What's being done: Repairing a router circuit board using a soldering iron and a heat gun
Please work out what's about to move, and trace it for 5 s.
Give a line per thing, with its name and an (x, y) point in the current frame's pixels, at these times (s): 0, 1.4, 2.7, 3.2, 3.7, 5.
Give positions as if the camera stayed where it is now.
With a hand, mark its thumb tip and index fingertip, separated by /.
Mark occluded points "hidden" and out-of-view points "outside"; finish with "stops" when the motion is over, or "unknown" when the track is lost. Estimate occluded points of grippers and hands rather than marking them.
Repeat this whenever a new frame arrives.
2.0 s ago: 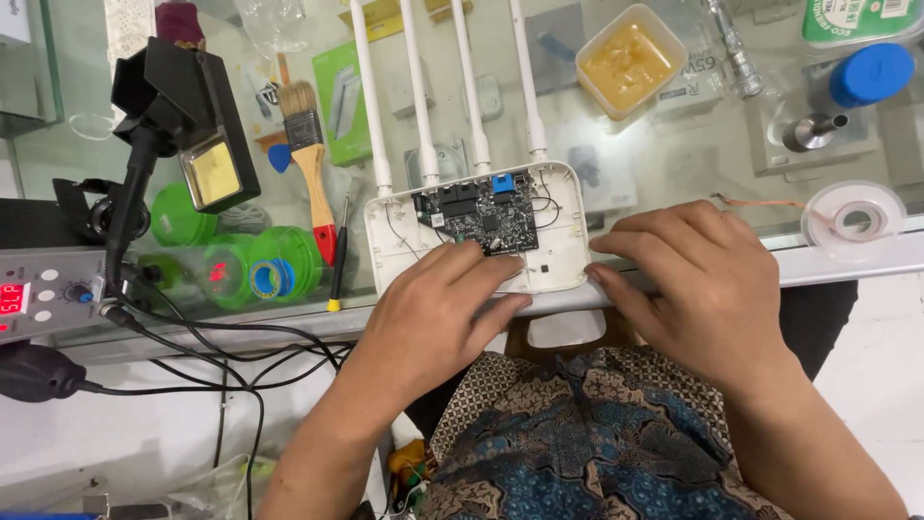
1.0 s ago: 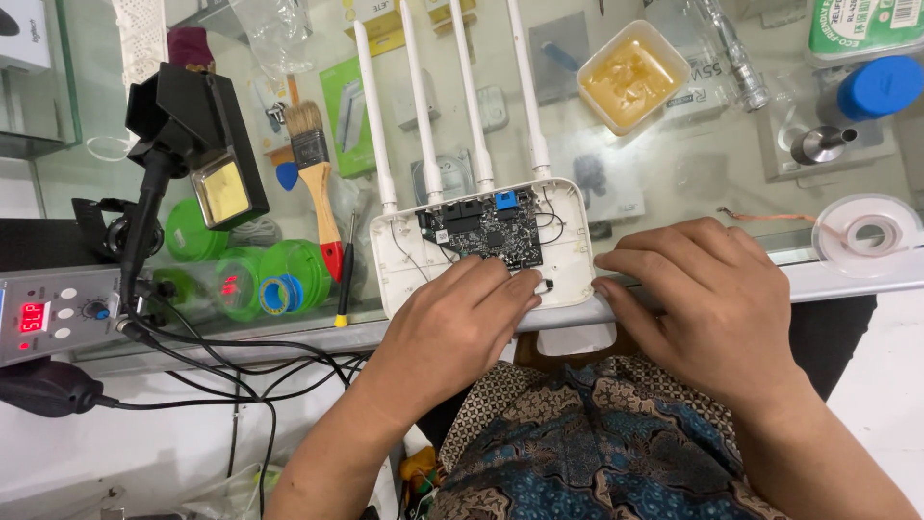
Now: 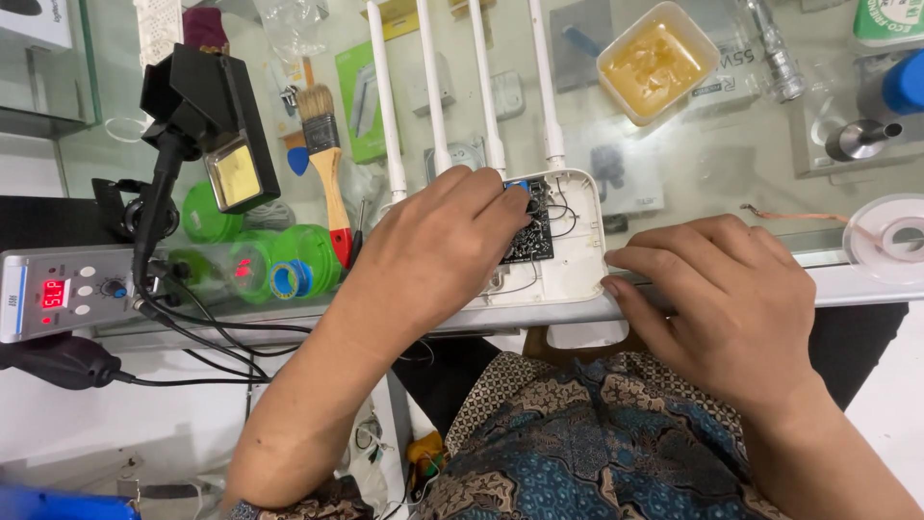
metal tweezers: hidden hidden (489, 266) (556, 320) hidden (686, 200)
left hand: (498, 225)/(509, 212) (486, 232)/(519, 199) (509, 258)/(501, 239) (566, 334)/(537, 321) (608, 377)/(557, 281) (559, 431)/(582, 392)
right hand: (608, 266)/(620, 258) (608, 261)/(620, 256) (611, 263)/(620, 257) (642, 289)/(637, 284) (643, 300)/(640, 274) outside

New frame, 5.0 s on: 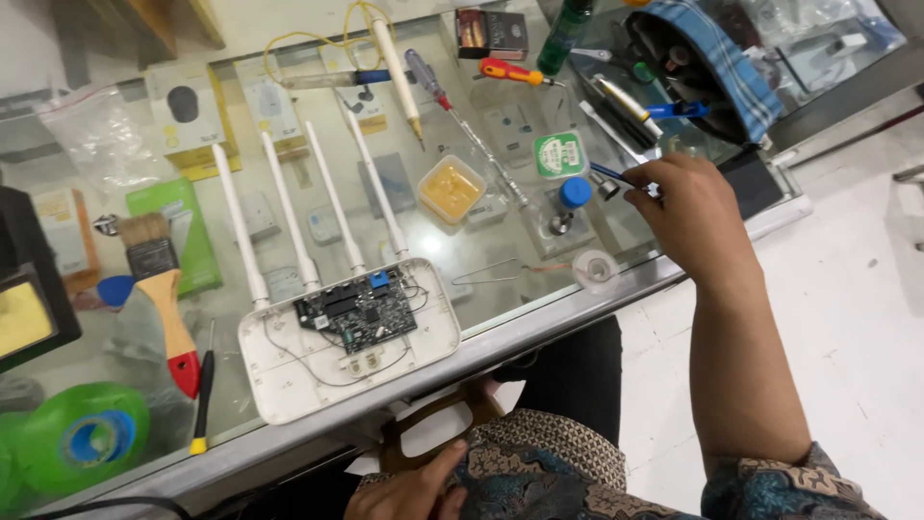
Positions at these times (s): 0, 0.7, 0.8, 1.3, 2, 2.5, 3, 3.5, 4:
white probe tool with yellow wire and blue end: (397, 75) (397, 75) (397, 75) (389, 60) (288, 210) (335, 375) (344, 351) stops
left hand: (456, 485)/(465, 437) (469, 485)/(475, 442) (470, 487)/(476, 446) (469, 504)/(478, 465) (346, 233)/(356, 222) (381, 329)/(374, 325) (384, 316)/(378, 309) (385, 319)/(376, 309) (389, 314)/(381, 301)
right hand: (630, 195)/(626, 179) (643, 161)/(647, 152) (639, 141)/(633, 129) (395, 123)/(413, 74) (358, 275)/(343, 230) (440, 358)/(445, 273) stops

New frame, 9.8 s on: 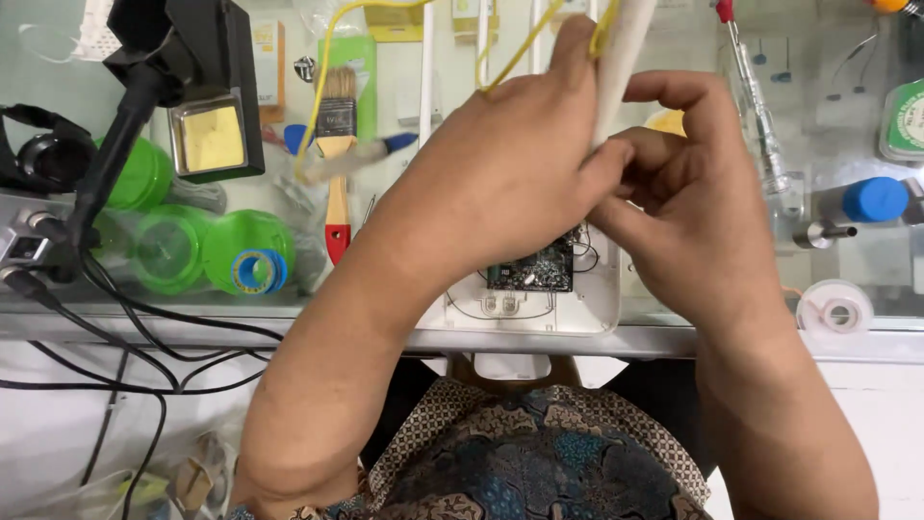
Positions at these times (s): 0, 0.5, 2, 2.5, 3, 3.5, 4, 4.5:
white probe tool with yellow wire and blue end: (621, 58) (703, 118) (680, 143) (681, 144) (684, 149) (683, 155) stops
left hand: (621, 150)/(586, 23) (481, 262)/(482, 263) (500, 254)/(495, 218) stops
right hand: (577, 191)/(618, 104) (635, 184)/(665, 146) (609, 204)/(616, 179) (611, 204)/(629, 169) (614, 211)/(607, 193) (615, 217)/(628, 186) (612, 216)/(640, 172) (613, 218)/(639, 177)

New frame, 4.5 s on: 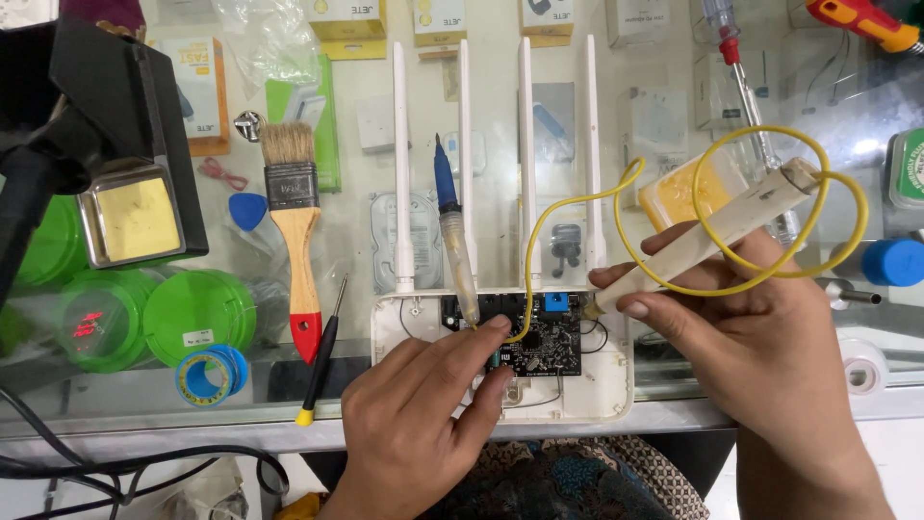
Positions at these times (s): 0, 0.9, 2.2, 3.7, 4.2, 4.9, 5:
white probe tool with yellow wire and blue end: (705, 238) (681, 262) (502, 351) (497, 348) (498, 364) stops
left hand: (507, 365)/(500, 324) (536, 450)/(551, 381) (585, 323)/(567, 322) (578, 323)/(567, 322) stops
right hand: (630, 307)/(657, 258) (635, 359)/(655, 281) (635, 304)/(623, 277) (634, 309)/(621, 279) stops

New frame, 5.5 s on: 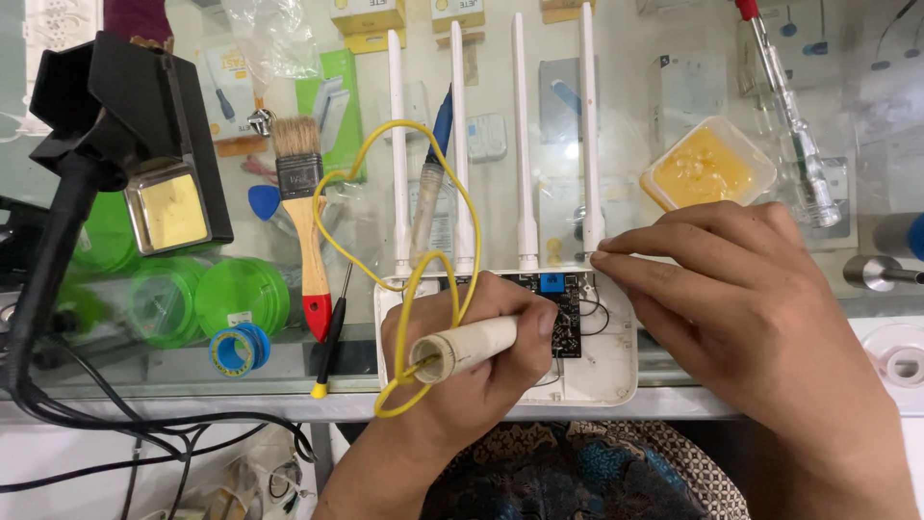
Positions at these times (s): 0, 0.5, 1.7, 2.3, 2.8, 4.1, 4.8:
white probe tool with yellow wire and blue end: (466, 345) (472, 341) (341, 194) (341, 194) (341, 194) (341, 194) hidden
left hand: (540, 308)/(536, 314) (547, 306)/(546, 309) outside/(107, 491) outside outside outside (524, 350)/(476, 373)
right hand: (618, 288)/(600, 260) (621, 285)/(603, 260) (651, 216)/(619, 200) (644, 247)/(612, 236) unknown

